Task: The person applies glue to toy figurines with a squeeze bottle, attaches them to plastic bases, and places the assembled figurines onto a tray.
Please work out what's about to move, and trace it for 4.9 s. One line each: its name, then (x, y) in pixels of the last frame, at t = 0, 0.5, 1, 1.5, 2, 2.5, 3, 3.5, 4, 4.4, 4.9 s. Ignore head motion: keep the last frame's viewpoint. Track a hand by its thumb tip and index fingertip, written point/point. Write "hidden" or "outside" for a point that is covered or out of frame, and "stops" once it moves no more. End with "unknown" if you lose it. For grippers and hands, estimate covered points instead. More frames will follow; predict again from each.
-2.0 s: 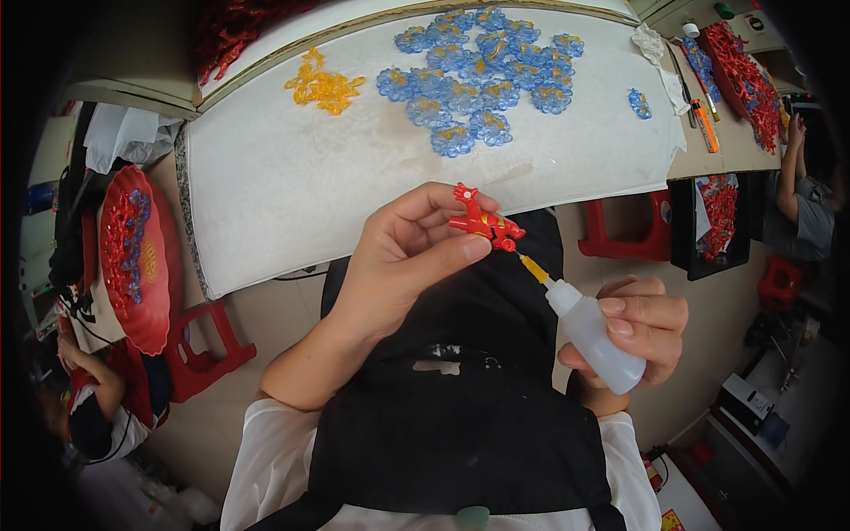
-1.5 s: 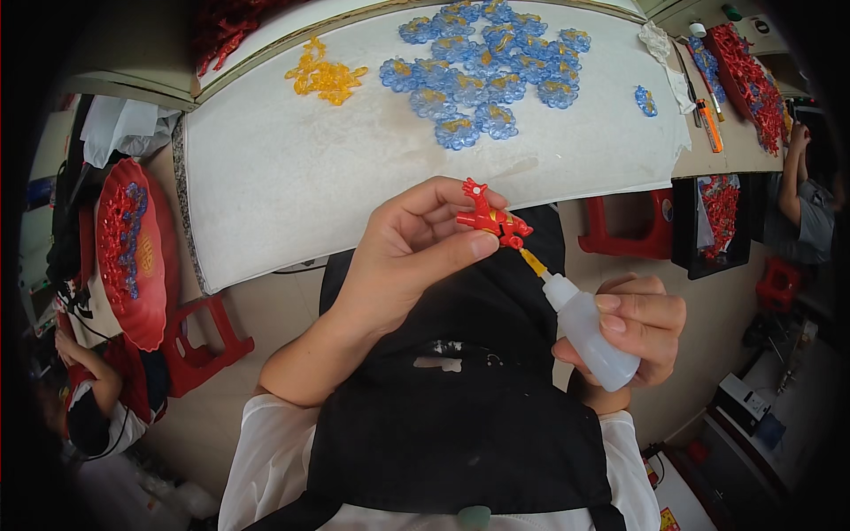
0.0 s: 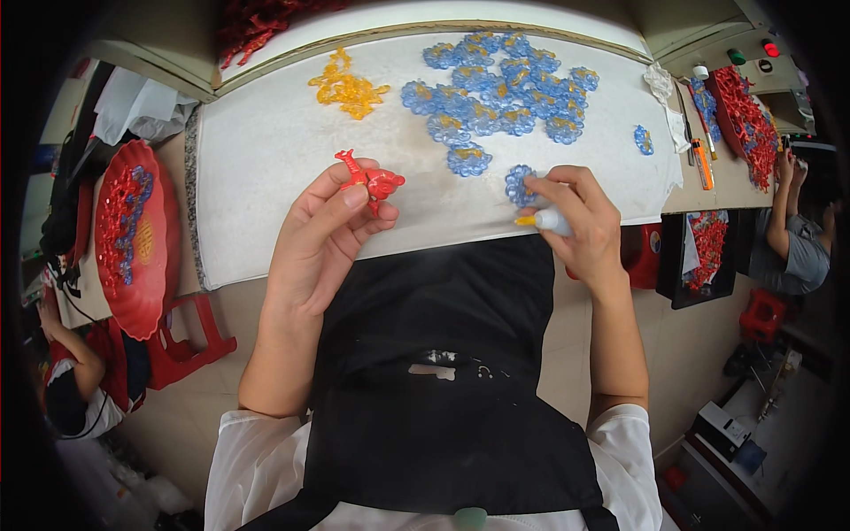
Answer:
white squeeze glue bottle with yellow nozzle: (551, 220) (567, 293) (597, 324) (593, 332) (599, 333) (592, 341) (582, 327) (572, 321) (604, 279) (590, 290) (594, 311)
red toy horse figurine: (371, 181) (465, 216) (506, 265) (509, 268) (516, 269) (521, 272) (514, 267) (511, 251) (134, 197) (137, 191) hidden
translucent blue plastic base: (522, 186) (537, 261) (544, 301) (536, 306) (538, 313) (534, 314) (523, 308) (503, 299) (154, 180) (155, 191) hidden
left hand: (355, 188)/(374, 169) (451, 220)/(471, 202) (499, 275)/(517, 255) (507, 280)/(520, 258) (516, 282)/(527, 267) (524, 279)/(528, 272) (514, 293)/(526, 264) (511, 281)/(526, 249) (145, 199)/(132, 175) (141, 200)/(130, 172) (270, 32)/(265, 11)
right hand: (540, 218)/(536, 186) (539, 264)/(543, 244) (539, 303)/(557, 283) (544, 299)/(551, 288) (549, 309)/(549, 290) (556, 316)/(551, 292) (545, 308)/(544, 290) (541, 292)/(536, 271) (569, 253)/(576, 231) (548, 267)/(560, 246) (550, 292)/(563, 269)

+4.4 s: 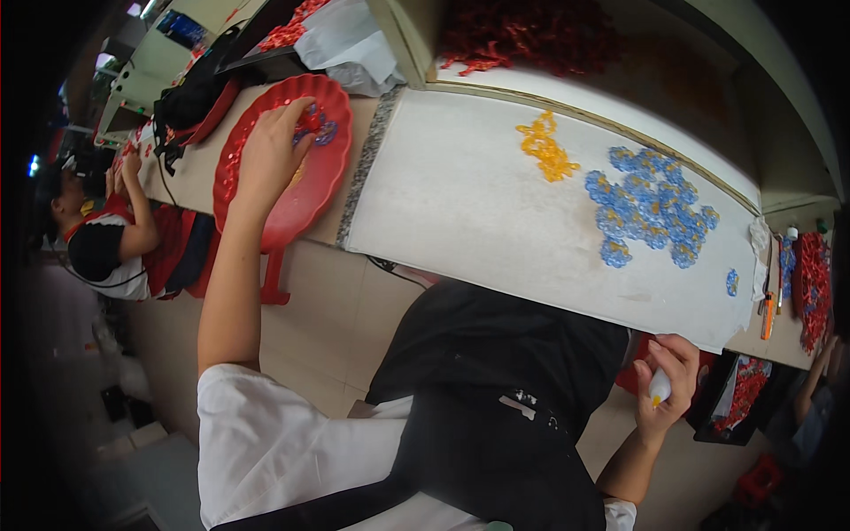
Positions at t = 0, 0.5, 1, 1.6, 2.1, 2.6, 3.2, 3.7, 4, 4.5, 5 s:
white squeeze glue bottle with yellow nozzle: (659, 386) (654, 403) (664, 377) (652, 424) (641, 420) (651, 422) (671, 345) (622, 317) (614, 345) (661, 411) (651, 418)
red toy horse figurine: hidden hidden (572, 195) (612, 318) (614, 321) (609, 321) (563, 259) (552, 250) (571, 260) (609, 330) (615, 343)
translucent blue plastic base: (615, 252) (615, 252) (615, 252) (615, 252) (615, 252) (615, 252) (615, 252) (611, 286) (613, 315) (640, 375) (628, 378)
left hand: (308, 131)/(310, 100) (492, 59)/(494, 38) (573, 207)/(579, 182) (607, 334)/(618, 311) (611, 338)/(619, 308) (605, 321)/(614, 310) (557, 256)/(567, 250) (542, 251)/(560, 238) (560, 257)/(579, 249) (605, 320)/(617, 319) (612, 349)/(620, 339)
right hand: (635, 358)/(652, 345) (628, 378)/(647, 363) (645, 380)/(674, 349) (612, 435)/(666, 420) (598, 420)/(654, 415) (608, 424)/(665, 422) (652, 342)/(676, 327) (618, 317)/(626, 287) (612, 331)/(624, 313) (627, 380)/(649, 368) (621, 384)/(638, 371)

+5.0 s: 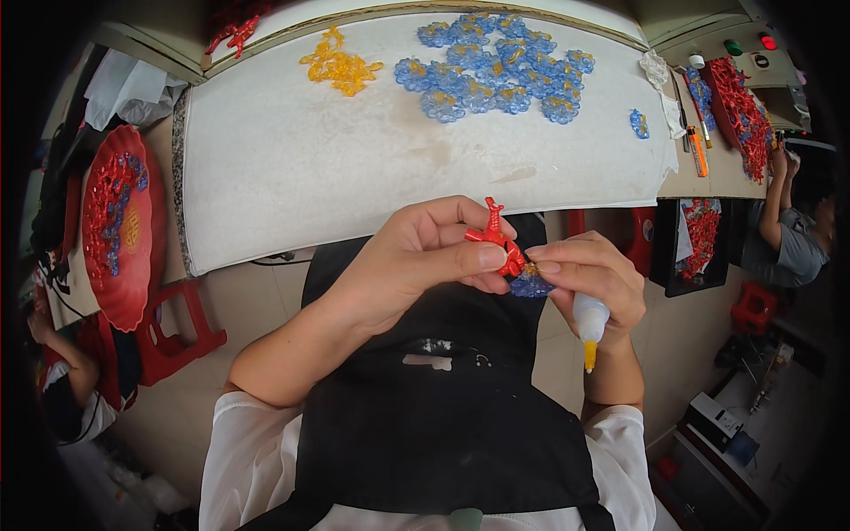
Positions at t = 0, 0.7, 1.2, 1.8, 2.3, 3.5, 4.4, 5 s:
white squeeze glue bottle with yellow nozzle: (590, 317) (582, 319) (571, 330) (561, 325) (558, 333) (604, 246) (581, 280) (582, 256)
red toy horse figurine: (498, 243) (501, 242) (509, 248) (499, 241) (506, 249) (150, 201) hidden hidden
red toy horse figurine: (239, 36) (239, 36) (239, 36) (239, 36) (239, 36) (239, 36) (240, 32) (389, 129)
translucent blue plastic base: (530, 283) (522, 287) (516, 294) (509, 283) (509, 288) (180, 183) hidden hidden
left hand: (495, 252)/(505, 234) (506, 252)/(510, 239) (516, 260)/(516, 248) (494, 277)/(510, 232) (494, 287)/(516, 233) (168, 215)/(145, 182) (244, 39)/(233, 20) (398, 141)/(406, 111)
right hand: (532, 288)/(544, 266) (539, 290)/(539, 269) (547, 301)/(540, 275) (533, 281)/(528, 263) (530, 288)/(529, 275) (565, 218)/(579, 191) (532, 261)/(556, 255) (562, 269)/(578, 222)

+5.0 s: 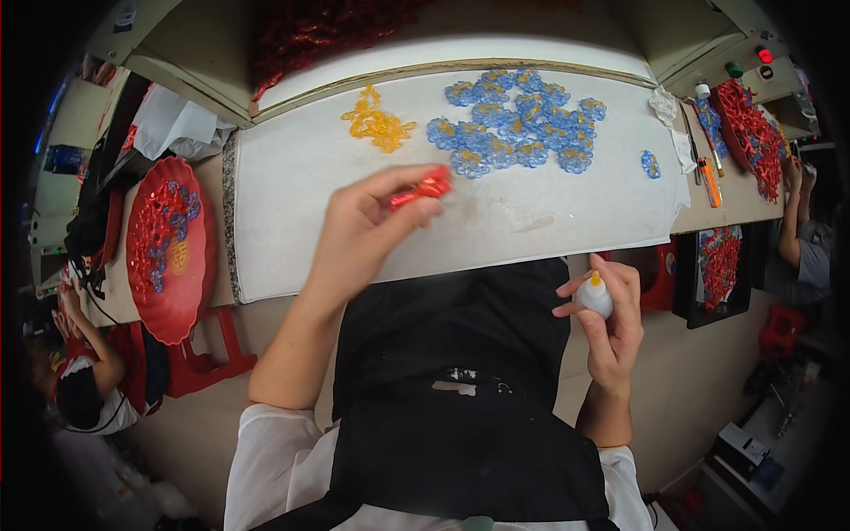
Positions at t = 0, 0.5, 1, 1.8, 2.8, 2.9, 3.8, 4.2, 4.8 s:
white squeeze glue bottle with yellow nozzle: (594, 296) (625, 336) (588, 351) (592, 346) (489, 192) (493, 201) (605, 317) (596, 333) (595, 336)
red toy horse figurine: (422, 189) (503, 255) (504, 260) (502, 257) (331, 203) (334, 202) (498, 267) (510, 282) (513, 290)
translucent blue plastic base: (469, 162) (469, 162) (469, 162) (469, 162) (468, 168) (473, 175) (555, 296) (543, 309) (541, 316)
left hand: (431, 199)/(437, 172) (503, 275)/(512, 237) (504, 280)/(513, 245) (502, 273)/(511, 244) (325, 213)/(346, 189) (325, 213)/(346, 189) (491, 278)/(508, 257) (506, 296)/(522, 276) (514, 305)/(526, 283)
right hand: (576, 308)/(589, 266) (590, 368)/(642, 324) (543, 366)/(603, 345) (550, 364)/(608, 340) (504, 201)/(487, 171) (506, 208)/(487, 179) (559, 302)/(568, 284) (546, 314)/(558, 297) (548, 319)/(556, 298)

